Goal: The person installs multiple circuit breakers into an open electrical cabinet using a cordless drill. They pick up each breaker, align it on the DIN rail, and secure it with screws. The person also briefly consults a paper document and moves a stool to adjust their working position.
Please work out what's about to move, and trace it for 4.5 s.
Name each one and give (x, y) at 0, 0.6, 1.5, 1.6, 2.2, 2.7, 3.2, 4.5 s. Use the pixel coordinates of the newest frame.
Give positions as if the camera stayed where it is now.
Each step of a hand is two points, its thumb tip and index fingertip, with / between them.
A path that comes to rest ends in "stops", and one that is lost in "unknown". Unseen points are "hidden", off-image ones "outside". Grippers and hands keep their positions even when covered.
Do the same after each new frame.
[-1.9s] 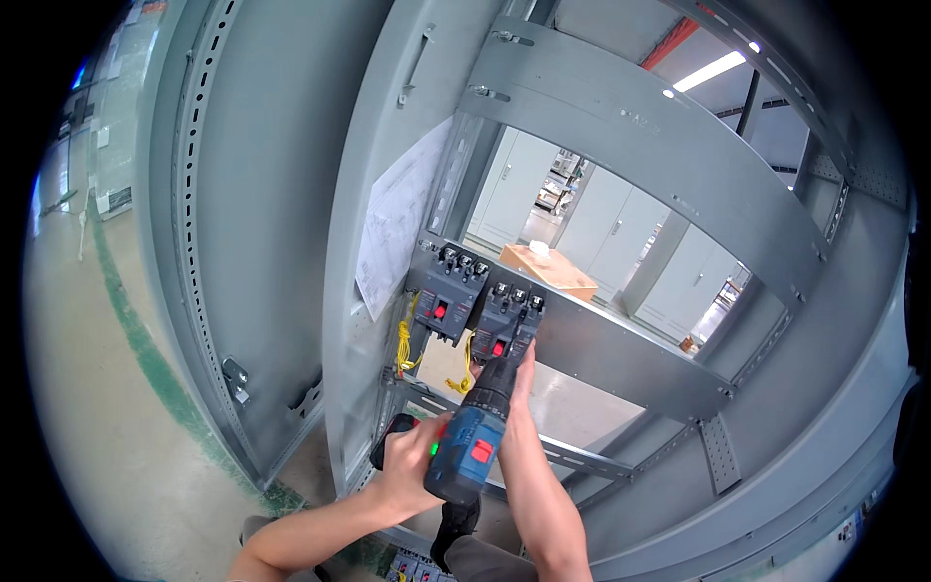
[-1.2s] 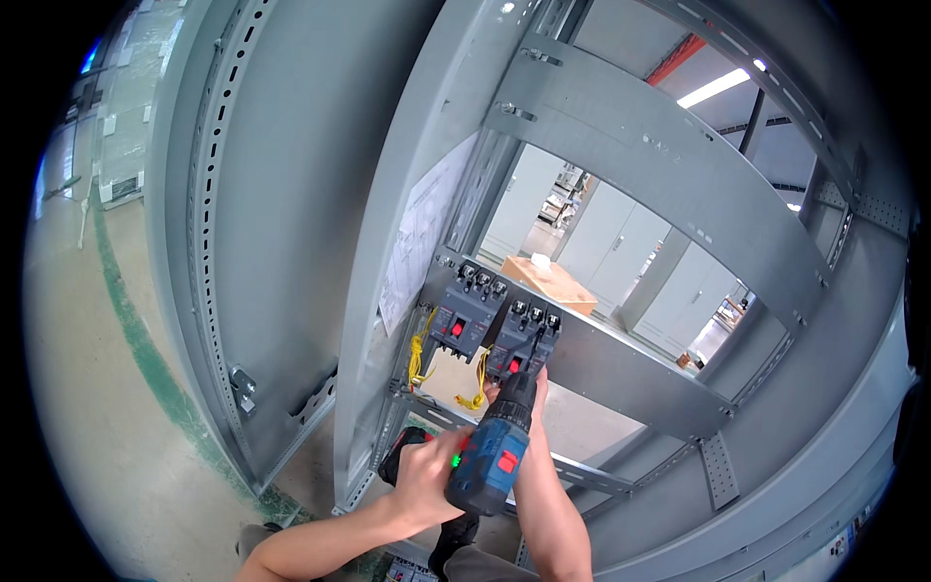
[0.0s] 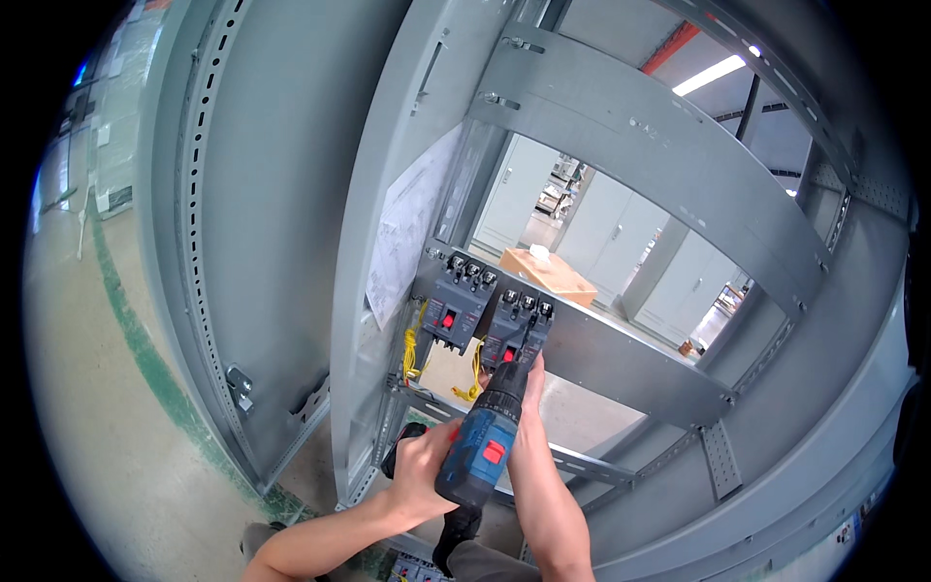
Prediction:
blue cordless drill: (480, 448) (484, 441) (500, 430) (499, 428) (432, 472) (429, 476) (427, 475) (435, 469)
left hand: (483, 465)/(471, 422) (486, 465)/(472, 423) (492, 457)/(480, 425) (489, 455)/(481, 423) (449, 489)/(438, 478) (447, 491)/(435, 478) (446, 491)/(436, 479) (450, 484)/(441, 474)
right hand: (534, 342)/(510, 337) (536, 343)/(505, 340) (520, 342)/(492, 344) (514, 344)/(489, 345) (526, 333)/(507, 319) stops

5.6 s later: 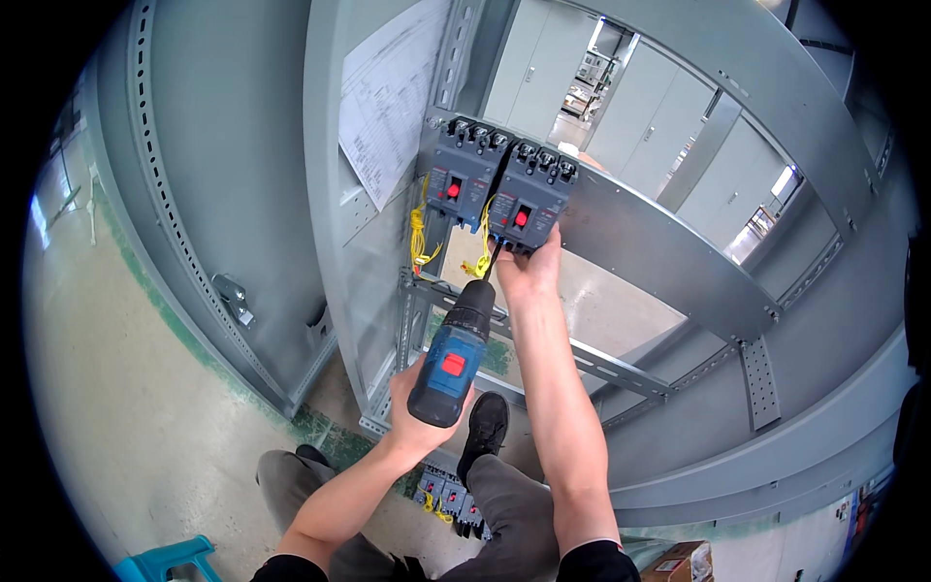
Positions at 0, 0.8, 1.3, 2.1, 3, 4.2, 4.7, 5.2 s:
blue cordless drill: (452, 364) (456, 328) (485, 311) (476, 332) (498, 295) (265, 493) (261, 516) (261, 514)
left hand: (472, 385)/(458, 368) (493, 349)/(486, 353) (504, 337)/(496, 323) (506, 333)/(498, 325) (520, 336)/(503, 317) (251, 485)/(276, 486) (251, 499)/(271, 500) (250, 502)/(267, 502)
right hand: (554, 221)/(527, 201) (582, 214)/(591, 192) (564, 175)/(579, 156) (565, 176)/(580, 157) (563, 173)/(578, 156) (586, 236)/(583, 220) (500, 499)/(501, 502) (434, 496)/(434, 485)

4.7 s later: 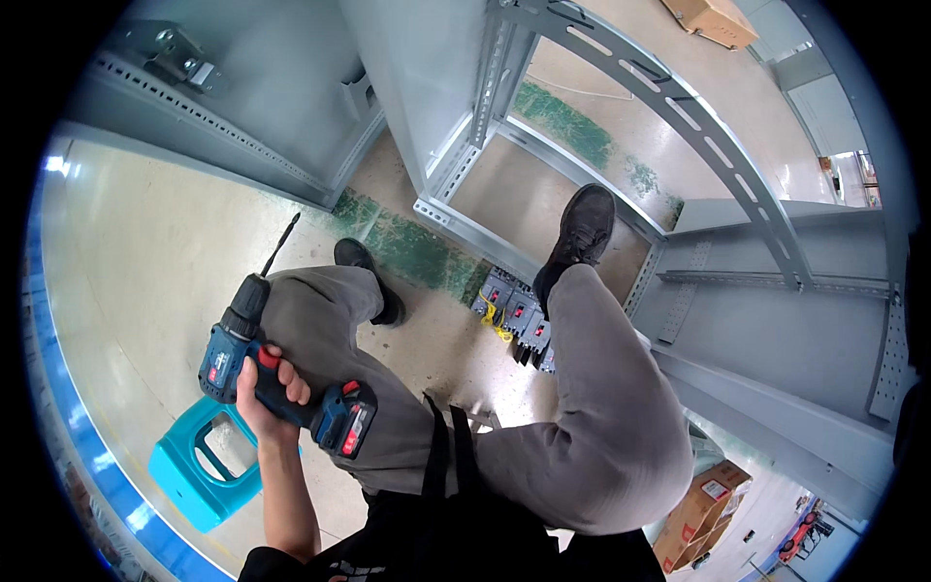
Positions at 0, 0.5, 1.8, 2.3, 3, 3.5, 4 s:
blue cordless drill: (259, 378) (258, 376) (258, 379) (260, 380) (273, 382) (286, 361) (305, 354)
gray circuit breaker with yellow wire: (495, 295) (496, 292) (483, 306) (480, 309) (475, 325) (548, 327) (694, 329)
left hand: (244, 357)/(273, 350) (242, 363)/(268, 354) (248, 363)/(272, 353) (253, 363)/(275, 354) (270, 365)/(288, 354) (287, 347)/(302, 338) (314, 330)/(327, 331)
right hand: (572, 332)/(572, 334) (496, 311)/(497, 296) (462, 350)/(462, 330) (452, 330)/(456, 332) (481, 319)/(478, 324) (537, 390)/(531, 390) (681, 354)/(668, 339)

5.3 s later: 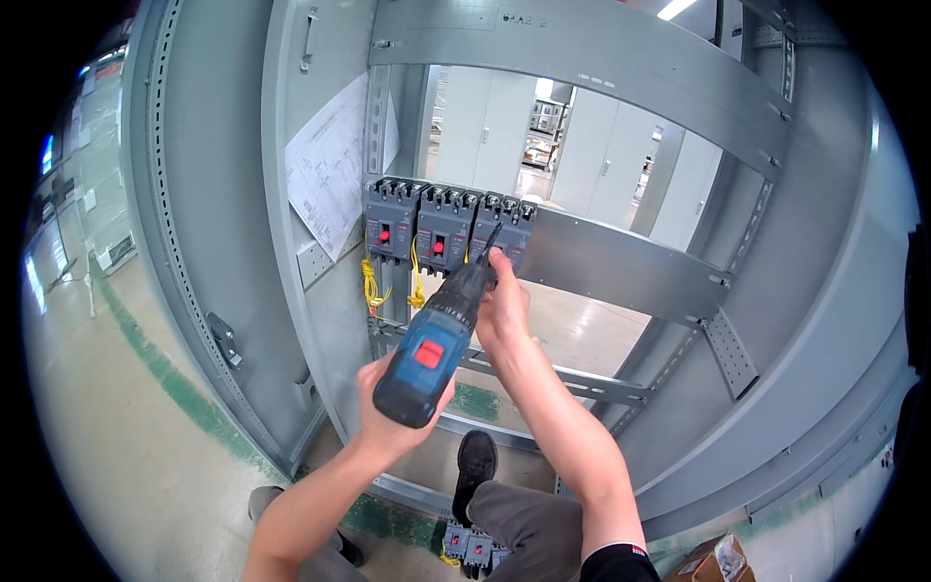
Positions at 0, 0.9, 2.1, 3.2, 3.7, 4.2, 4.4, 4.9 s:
blue cordless drill: (429, 354) (445, 333) (474, 320) (423, 389) (445, 385) (452, 380) (455, 381) (465, 377)
left hand: (448, 378)/(438, 366) (466, 357)/(455, 347) (479, 357)/(464, 340) (443, 407)/(434, 397) (457, 408)/(444, 396) (460, 406)/(449, 398) (460, 398)/(452, 397) (466, 398)/(453, 391)
right hand: (494, 253)/(485, 256) (495, 259)/(480, 263) (491, 264)/(481, 269) (517, 254)/(496, 257) stops

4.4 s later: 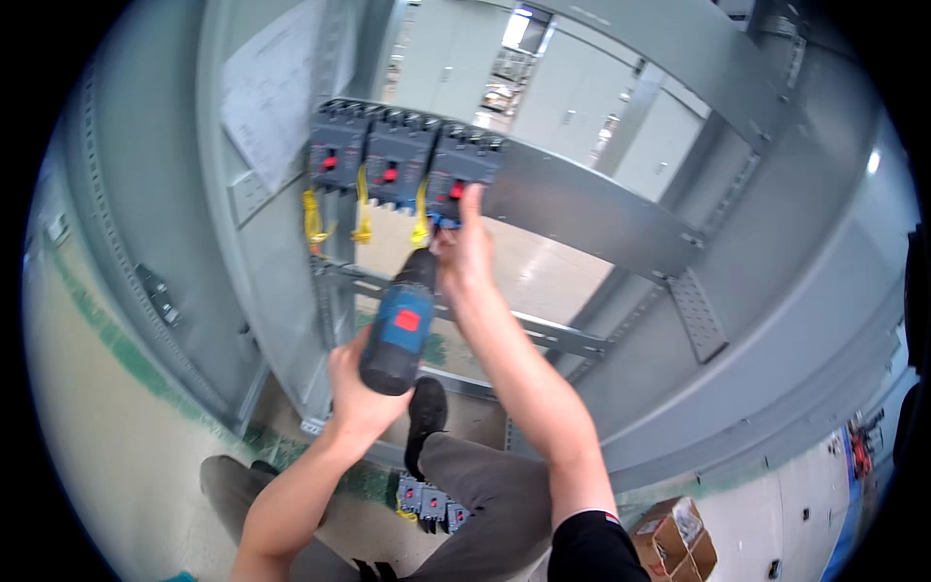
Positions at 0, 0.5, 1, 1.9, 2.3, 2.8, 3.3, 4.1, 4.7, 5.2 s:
blue cordless drill: (403, 327) (414, 324) (420, 353) (448, 238) (430, 252) (421, 275) (244, 455) (233, 436) (236, 439) (242, 439)
gray circuit breaker with yellow wire: (410, 495) (410, 495) (410, 495) (410, 495) (410, 495) (410, 495) (410, 495) (409, 496) (393, 519) (395, 516)
left hand: (409, 348)/(400, 347) (415, 348)/(401, 339) (444, 373)/(428, 354) (460, 281)/(437, 275) (445, 280)/(430, 271) (464, 297)/(446, 275) (212, 422)/(249, 428) (222, 418)/(240, 424) (231, 423)/(240, 426) (236, 425)/(243, 429)
right hand: (474, 188)/(447, 199) (476, 187)/(447, 200) (481, 207)/(455, 214) (468, 275)/(458, 271) (474, 290)/(464, 284) (464, 306)/(456, 303) (417, 455)/(418, 446) (408, 507)/(411, 495) (396, 523)/(390, 539) (392, 515)/(394, 524)

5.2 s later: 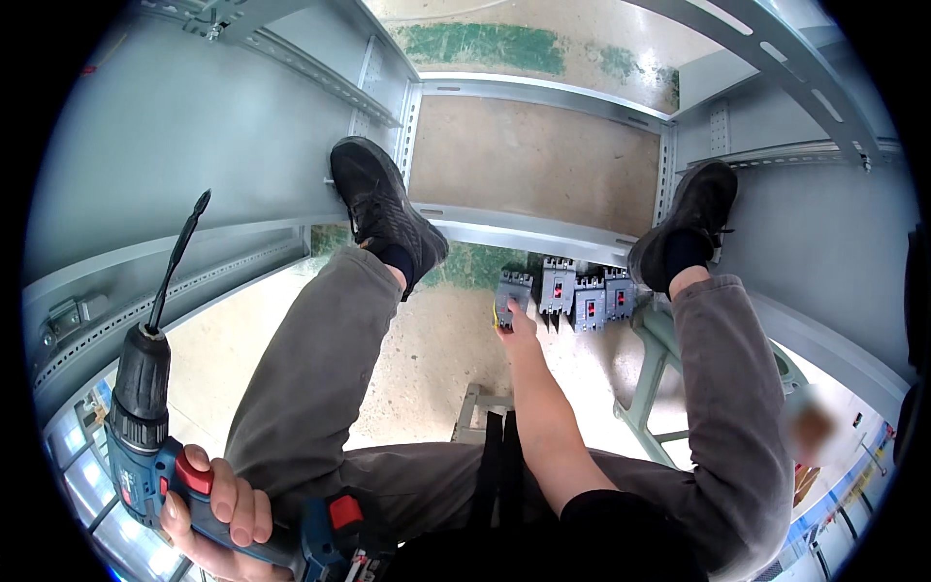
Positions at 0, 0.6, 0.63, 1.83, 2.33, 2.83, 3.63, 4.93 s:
blue cordless drill: (189, 487) (220, 521) (221, 526) hidden hidden hidden hidden hidden
gray circuit breaker with yellow wire: (512, 297) (493, 293) (490, 290) hidden hidden hidden hidden hidden
left hand: (167, 487)/(188, 449) (194, 522)/(224, 476) (197, 526)/(227, 483) unknown
right hand: (509, 299)/(512, 306) (488, 308)/(482, 306) (486, 306)/(479, 304) unknown

